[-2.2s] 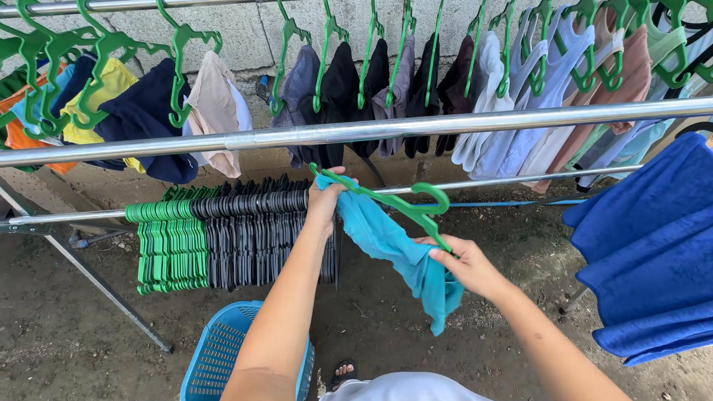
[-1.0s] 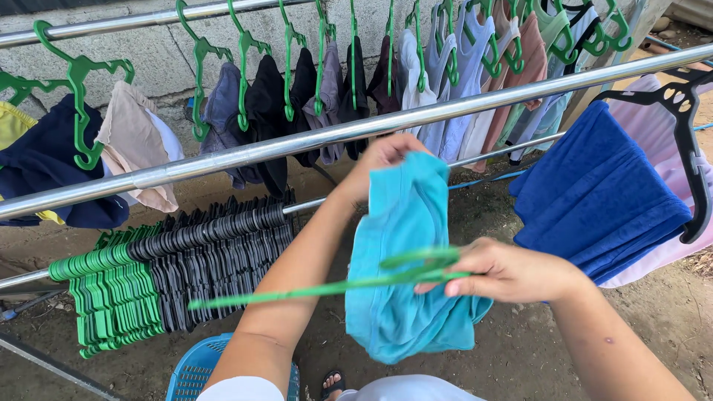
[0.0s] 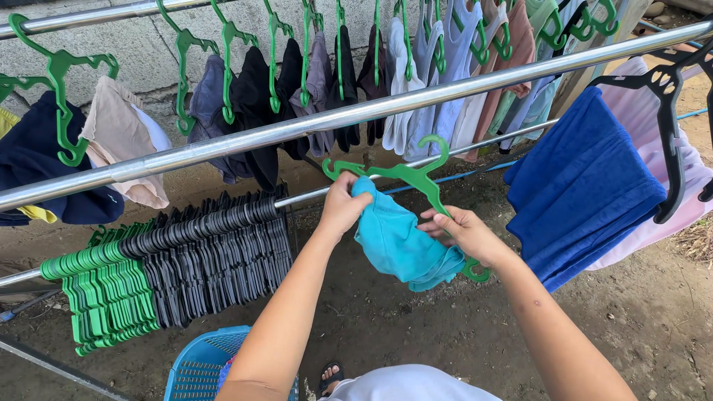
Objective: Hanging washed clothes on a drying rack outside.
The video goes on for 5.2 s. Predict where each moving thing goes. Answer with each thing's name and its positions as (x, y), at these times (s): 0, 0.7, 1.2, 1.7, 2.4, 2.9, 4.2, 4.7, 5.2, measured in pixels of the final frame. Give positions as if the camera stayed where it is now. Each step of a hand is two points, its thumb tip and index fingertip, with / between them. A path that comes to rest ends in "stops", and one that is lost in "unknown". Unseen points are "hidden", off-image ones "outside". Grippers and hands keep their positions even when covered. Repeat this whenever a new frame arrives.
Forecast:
teal underwear: (403, 243) (377, 217) (401, 255) (386, 240) (367, 224) (338, 236) (169, 138) (193, 148) (187, 137)
green plastic hanger: (414, 178) (378, 183) (376, 178) (371, 169) (376, 156) (335, 177) (114, 61) (161, 69) (136, 99)
left hand: (368, 196)/(362, 189) (406, 249)/(382, 216) (366, 210)/(361, 201) (343, 192)/(350, 194) (316, 191)/(325, 180) (270, 183)/(281, 189) (132, 69)/(137, 70) (165, 75)/(158, 60) (221, 251)/(197, 241)
right hand: (437, 215)/(424, 217) (400, 216)/(393, 216) (412, 205)/(409, 201) (406, 200)/(403, 193) (411, 191)/(408, 193) (377, 205)/(370, 210) (178, 164)/(175, 150) (191, 184)/(193, 178) (255, 256)/(257, 253)

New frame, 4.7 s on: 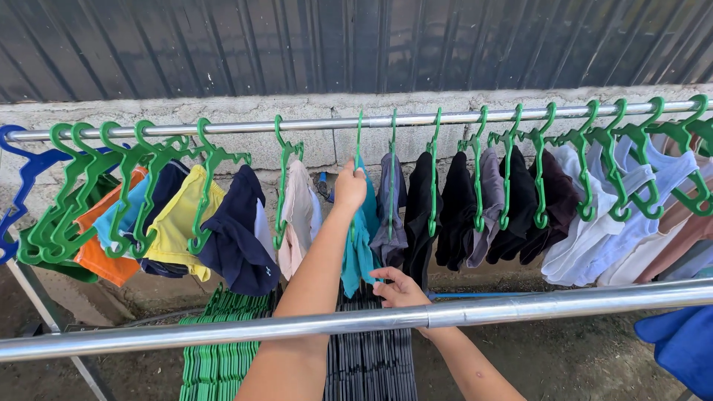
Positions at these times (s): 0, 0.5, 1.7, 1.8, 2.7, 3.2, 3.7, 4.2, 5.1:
green plastic hanger: (358, 167) (355, 206) stops
left hand: (357, 171)/(351, 157) (375, 362)/(351, 344) outside outside outside outside outside outside outside
right hand: (376, 286)/(371, 277) (410, 377)/(405, 371) outside outside outside outside outside outside outside

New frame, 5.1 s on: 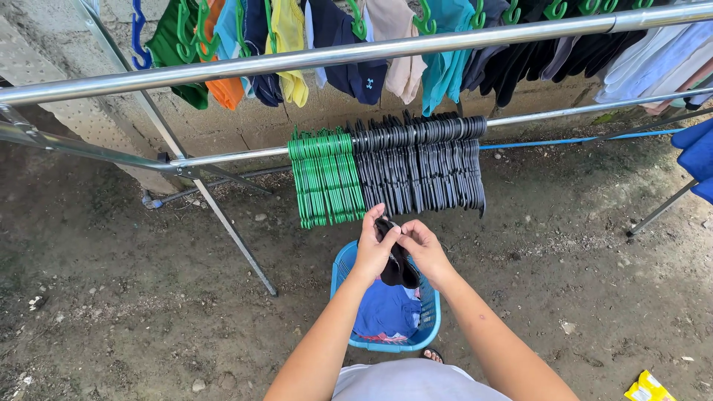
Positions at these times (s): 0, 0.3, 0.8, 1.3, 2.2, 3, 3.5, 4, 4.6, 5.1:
black boxer shorts: (396, 258) (391, 270) (409, 254) (406, 273) (379, 240) (398, 254) (424, 262) (393, 274) (405, 255) (404, 228)
left hand: (398, 232)/(383, 207) (385, 231)/(383, 224) (381, 242)/(388, 238) (378, 238)/(389, 241) (303, 204)/(303, 199) (365, 238)/(370, 229) (379, 242)/(375, 240) (373, 238)/(385, 238) (325, 218)/(323, 210) (396, 239)/(387, 227)
right hand: (399, 237)/(400, 236) (406, 241)/(405, 242) (419, 258)/(418, 250) (414, 268)/(413, 261) (467, 264)/(475, 260) (438, 258)/(440, 247) (459, 229)/(434, 228) (415, 252)/(396, 252) (477, 232)/(463, 219) (429, 223)/(404, 217)

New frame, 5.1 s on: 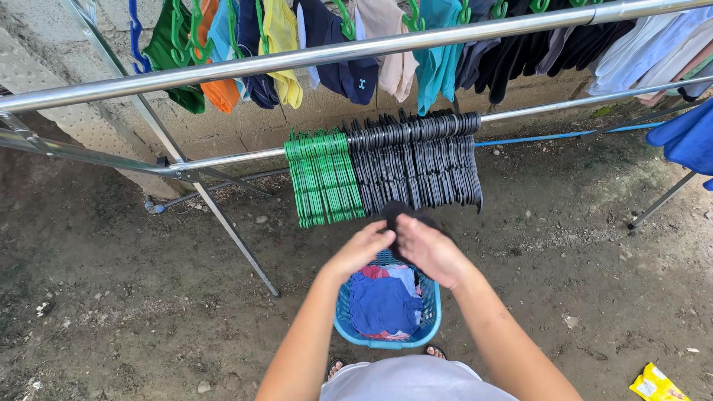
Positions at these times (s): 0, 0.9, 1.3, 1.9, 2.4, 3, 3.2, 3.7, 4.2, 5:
black boxer shorts: (401, 223) (406, 248) (406, 277) (393, 252) (388, 247) (401, 254) (379, 228) (380, 227) (380, 252) (360, 307)
left hand: (392, 234)/(384, 223) (372, 217)/(384, 219) (380, 240)/(385, 238) (345, 222)/(359, 218) (356, 221)/(362, 217) (374, 231)/(389, 223) (356, 209)/(370, 197) (335, 226)/(338, 217) (350, 232)/(344, 239) (350, 284)/(340, 276)
right hand: (423, 216)/(399, 212) (427, 235)/(420, 228) (423, 242)/(416, 236) (416, 258)/(418, 250) (428, 251)/(432, 248) (430, 246)/(422, 242) (414, 247)/(389, 271) (442, 213)/(423, 206) (420, 228)/(427, 220) (398, 296)/(395, 287)

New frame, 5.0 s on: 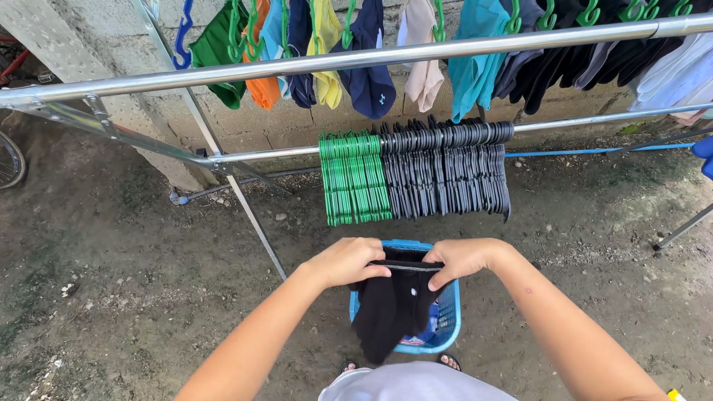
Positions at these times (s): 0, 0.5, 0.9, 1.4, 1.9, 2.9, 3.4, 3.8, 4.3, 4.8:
black boxer shorts: (394, 301) (351, 207) (330, 233) (297, 227) (239, 195) (234, 187) (266, 189) (305, 220) (362, 211) (411, 216)
green plastic hanger: hidden hidden hidden hidden hidden hidden (323, 174) (356, 182) (361, 189) (361, 206)
left hand: (386, 277)/(375, 270) (321, 214)/(313, 205) (288, 193)/(288, 184) (301, 189)/(261, 163) (240, 191)/(260, 155) (247, 161)/(251, 161) (258, 172)/(268, 165) (331, 177)/(337, 178) (373, 167)/(371, 160) (384, 187)/(379, 181)
right hand: (434, 292)/(429, 284) (391, 213)/(389, 199) (373, 189)/(364, 154) (288, 274)/(281, 250) (315, 188)/(334, 176) (329, 185)/(340, 182) (327, 193)/(338, 189) (352, 212)/(351, 207) (367, 248)/(355, 225) (448, 196)/(456, 167)

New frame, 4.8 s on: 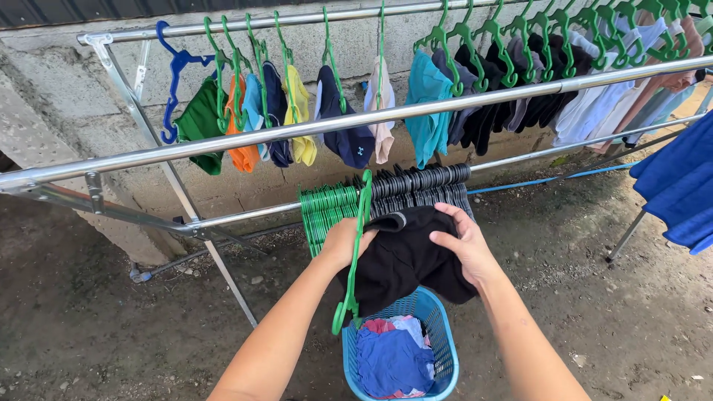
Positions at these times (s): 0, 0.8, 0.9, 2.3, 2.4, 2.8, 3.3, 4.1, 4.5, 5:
black boxer shorts: (407, 256) (367, 267) (370, 259) (383, 209) (382, 211) (378, 198) (383, 215) (376, 238) (367, 231) (372, 235)
green plastic hanger: (356, 254) (367, 214) (388, 200) (412, 171) (414, 170) (401, 166) (400, 180) (371, 186) (383, 176) (368, 184)
left hand: (377, 233)/(369, 228) (348, 204)/(337, 214) (348, 202)/(339, 212) (365, 226)/(364, 231) (339, 223)/(341, 225) (398, 240)/(374, 227) (380, 209)/(372, 213) (392, 212)/(387, 229) (339, 179)/(327, 185) (328, 183)/(321, 180)
right hand: (439, 233)/(439, 206) (407, 278)/(405, 278) (416, 268)/(411, 266) (424, 239)/(417, 236) (425, 237)/(417, 234) (409, 237)/(405, 232) (423, 253)/(421, 241) (413, 252)/(407, 246) (411, 253)/(421, 244) (419, 248)/(417, 245)

